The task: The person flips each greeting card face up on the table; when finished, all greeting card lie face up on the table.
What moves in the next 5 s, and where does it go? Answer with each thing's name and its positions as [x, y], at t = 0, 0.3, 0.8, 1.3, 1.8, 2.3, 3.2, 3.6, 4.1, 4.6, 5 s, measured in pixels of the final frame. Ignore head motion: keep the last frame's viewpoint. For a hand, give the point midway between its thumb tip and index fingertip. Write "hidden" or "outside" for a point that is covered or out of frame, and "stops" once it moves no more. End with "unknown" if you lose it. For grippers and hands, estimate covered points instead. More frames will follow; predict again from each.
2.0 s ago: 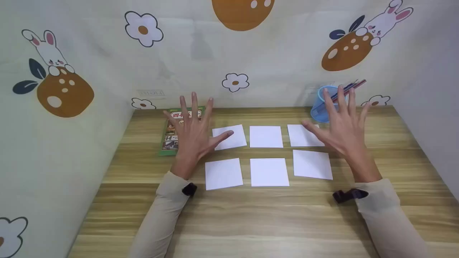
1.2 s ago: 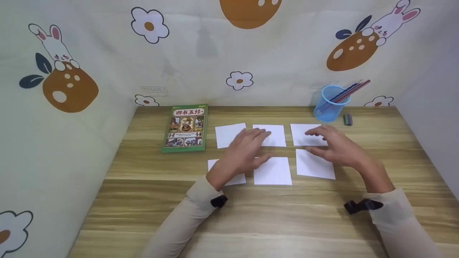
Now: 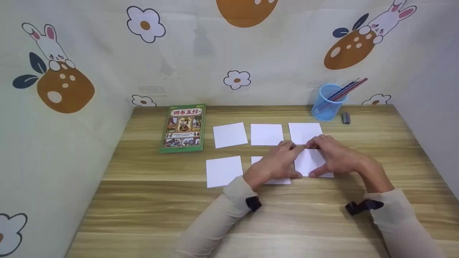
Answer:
sunflower greeting card: [313, 163] [313, 162] [313, 153] [320, 162] [312, 155] [305, 149] [311, 159] [314, 163] stops
left hand: [301, 163] [301, 162] [300, 146] [303, 147] [296, 143] [290, 138] [297, 154] [294, 154] [270, 155] [261, 170] [261, 171]
right hand: [304, 164] [304, 159] [307, 147] [315, 141] [305, 140] [307, 136] [301, 154] [305, 158] [276, 159] [266, 170] [266, 170]

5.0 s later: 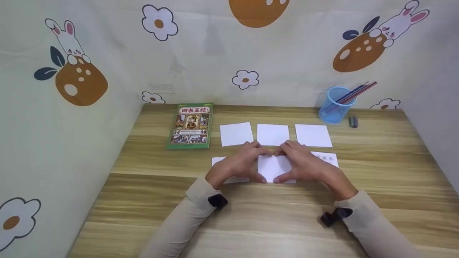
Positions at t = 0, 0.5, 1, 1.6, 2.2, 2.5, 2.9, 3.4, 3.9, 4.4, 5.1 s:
pink carnation greeting card: [276, 168] [277, 168] [275, 154] [281, 158] [279, 152] [277, 146] [275, 154] [276, 162] [280, 165] stops
left hand: [266, 170] [268, 166] [267, 138] [272, 150] [269, 151] [263, 137] [269, 143] [269, 158] [266, 163] [262, 162] [234, 169]
right hand: [271, 169] [271, 163] [274, 149] [279, 146] [279, 139] [281, 140] [276, 143] [274, 156] [277, 159] [277, 159] [246, 163]

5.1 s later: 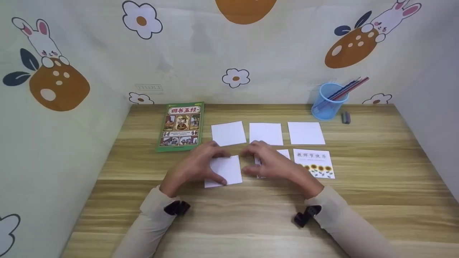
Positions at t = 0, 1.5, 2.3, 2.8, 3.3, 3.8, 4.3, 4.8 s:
blossom branch greeting card: [223, 171] [227, 169] [230, 152] [231, 145] [230, 144] [227, 146] [231, 144] [228, 157]
left hand: [226, 171] [227, 169] [229, 150] [223, 137] [222, 137] [218, 131] [221, 135] [229, 147]
right hand: [238, 164] [229, 170] [231, 143] [238, 132] [237, 133] [236, 142] [236, 136] [232, 147]

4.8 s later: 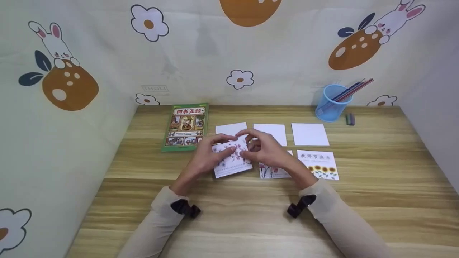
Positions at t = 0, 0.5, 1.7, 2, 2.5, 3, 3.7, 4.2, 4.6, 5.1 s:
calligraphy card reading 桃李满天下: [310, 134] [310, 134] [310, 134] [310, 134] [309, 134] [315, 134] [314, 126] [307, 124] [301, 123] [311, 129]
left hand: [233, 147] [224, 158] [280, 145] [295, 142] [298, 142] [305, 132] [297, 124] [290, 125] [288, 126] [303, 148]
right hand: [236, 147] [240, 157] [305, 134] [307, 138] [307, 138] [307, 137] [311, 124] [313, 121] [313, 122] [321, 128]

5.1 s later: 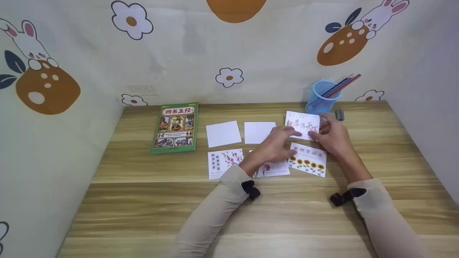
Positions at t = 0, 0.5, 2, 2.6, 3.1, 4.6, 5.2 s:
calligraphy card reading 老师您辛苦了: [260, 133] [260, 133] [261, 131] [262, 121] [261, 116] [262, 131] [262, 130]
left hand: [295, 145] [300, 162] [252, 137] [247, 121] [246, 121] [239, 137] [213, 135]
right hand: [312, 124] [303, 134] [263, 137] [271, 119] [272, 120] [259, 137] [229, 143]

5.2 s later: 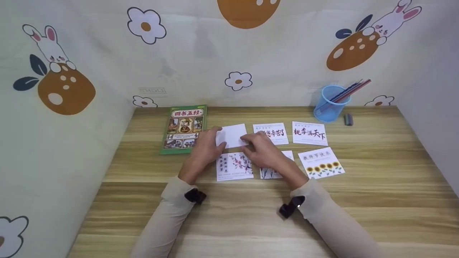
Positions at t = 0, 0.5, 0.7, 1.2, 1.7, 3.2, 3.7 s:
calligraphy card reading 师恩难忘: [232, 136] [231, 135] [233, 132] [238, 127] [238, 135] [232, 134] [231, 137]
left hand: [221, 138] [219, 130] [220, 125] [224, 120] [226, 124] [218, 136] [223, 142]
right hand: [237, 145] [236, 149] [235, 147] [241, 136] [243, 128] [238, 143] [236, 150]

